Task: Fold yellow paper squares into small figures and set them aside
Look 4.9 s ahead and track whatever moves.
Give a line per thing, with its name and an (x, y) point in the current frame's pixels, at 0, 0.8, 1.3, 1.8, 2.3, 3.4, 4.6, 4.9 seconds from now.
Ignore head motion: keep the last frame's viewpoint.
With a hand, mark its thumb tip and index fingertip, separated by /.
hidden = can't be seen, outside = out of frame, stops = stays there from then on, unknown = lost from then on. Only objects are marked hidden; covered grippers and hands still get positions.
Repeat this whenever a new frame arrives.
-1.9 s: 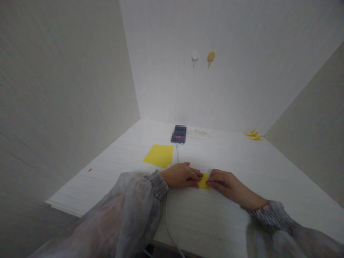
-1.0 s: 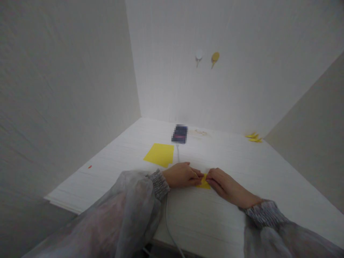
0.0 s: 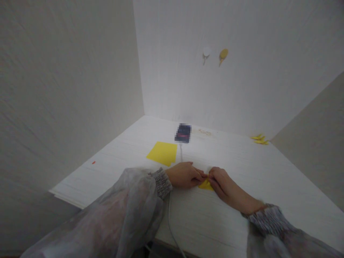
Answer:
right hand: (211, 179)/(210, 183) (208, 176)/(210, 180) (207, 176)/(208, 179) (208, 175)/(208, 178) (207, 175)/(208, 179) (208, 175)/(209, 178) (212, 177)/(212, 177) (213, 178)/(211, 176)

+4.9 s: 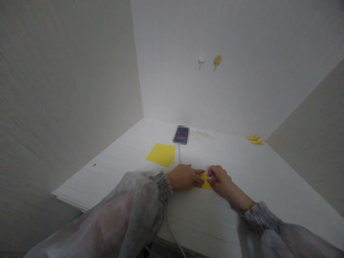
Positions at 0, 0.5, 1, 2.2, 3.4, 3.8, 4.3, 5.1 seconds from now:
left hand: (202, 186)/(205, 185) (202, 187)/(205, 187) (200, 190)/(205, 185) (203, 192)/(204, 166) (205, 183)/(204, 171) (203, 185)/(203, 175) stops
right hand: (211, 179)/(209, 176) (204, 175)/(206, 176) (204, 175)/(205, 176) (204, 176)/(205, 177) (203, 177)/(205, 174) (207, 180)/(207, 176) (208, 183)/(208, 178) (209, 179)/(206, 181)

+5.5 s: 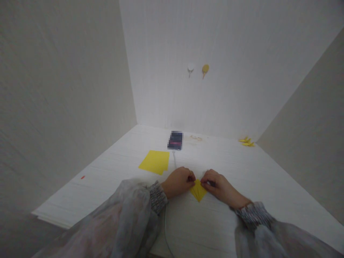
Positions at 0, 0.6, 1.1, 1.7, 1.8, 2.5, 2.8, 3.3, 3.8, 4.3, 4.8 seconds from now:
left hand: (193, 184)/(195, 182) (193, 183)/(194, 184) (194, 184)/(196, 185) (194, 188)/(195, 189) (194, 191)/(196, 191) (199, 189)/(195, 187) (199, 190)/(195, 187) (198, 190)/(194, 187) (198, 190)/(197, 188) (197, 187)/(193, 190) (197, 190)/(194, 188)
right hand: (203, 183)/(202, 187) (202, 184)/(202, 186) (205, 186)/(200, 187) (208, 190)/(203, 193) (210, 191)/(203, 194) (210, 192)/(200, 191) (208, 191)/(202, 192) (210, 191)/(204, 192) (210, 191)/(206, 195) (210, 191)/(208, 196) (206, 189)/(208, 193)

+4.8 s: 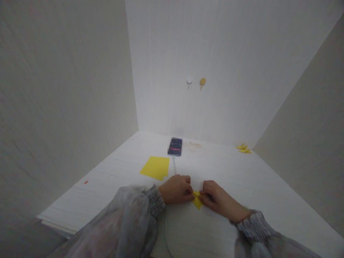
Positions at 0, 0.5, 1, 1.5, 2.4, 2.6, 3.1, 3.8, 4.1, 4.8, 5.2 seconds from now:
partly folded yellow paper: (197, 199) (197, 195) (200, 193) (200, 193) (199, 193) (198, 191) (197, 191) (199, 189) (198, 195) (196, 189) (195, 188)
left hand: (193, 197)/(191, 196) (196, 197)/(196, 191) (200, 191)/(197, 188) (199, 190)/(198, 184) (195, 189)/(199, 184) (194, 188)/(199, 182) (197, 186)/(200, 183) (198, 190)/(199, 182) (199, 190)/(200, 188) (200, 195)/(198, 184) (198, 199)/(197, 179)
right hand: (202, 196)/(204, 200) (200, 187)/(199, 191) (202, 181)/(203, 181) (204, 185)/(199, 183) (206, 196)/(207, 196) (206, 197)/(204, 194) (202, 196)/(202, 196) (206, 193)/(204, 196) (204, 199)/(200, 195) (204, 194)/(198, 191) (202, 193)/(196, 186)

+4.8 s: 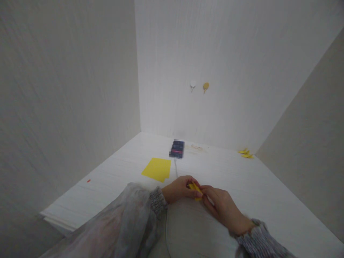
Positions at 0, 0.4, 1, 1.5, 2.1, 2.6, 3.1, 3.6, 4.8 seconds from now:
left hand: (200, 198)/(199, 187) (199, 202)/(198, 182) (197, 208)/(201, 186) (198, 206)/(199, 185) (200, 187)/(199, 187) (200, 192)/(198, 188) stops
right hand: (205, 197)/(198, 194) (202, 196)/(196, 189) (201, 192)/(198, 191) (201, 188)/(198, 188) (199, 188)/(198, 188) (200, 188)/(198, 189) (203, 186)/(199, 188) stops

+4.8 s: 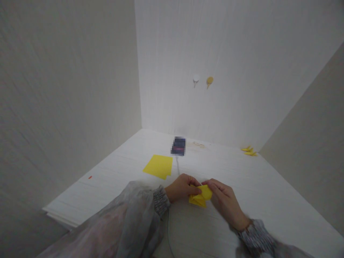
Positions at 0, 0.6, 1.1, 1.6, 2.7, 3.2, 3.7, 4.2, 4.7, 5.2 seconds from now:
partly folded yellow paper: (201, 196) (200, 195) (201, 194) (201, 196) (201, 195) (198, 184) (196, 180) (195, 179) (196, 179) (199, 188)
left hand: (204, 192)/(203, 191) (203, 192)/(202, 191) (202, 192)/(202, 190) (204, 192)/(203, 192) (203, 194)/(202, 190) (199, 180)/(193, 178) (198, 177)/(195, 176) (200, 174)/(198, 176) (202, 178)/(201, 178) (205, 186)/(200, 180)
right hand: (208, 183)/(201, 185) (207, 183)/(203, 187) (211, 180)/(206, 186) (202, 187)/(202, 190) (208, 182)/(202, 186) (204, 185)/(201, 185) (203, 186)/(197, 179) (202, 189)/(197, 178) (200, 190)/(197, 182) (203, 183)/(201, 182)

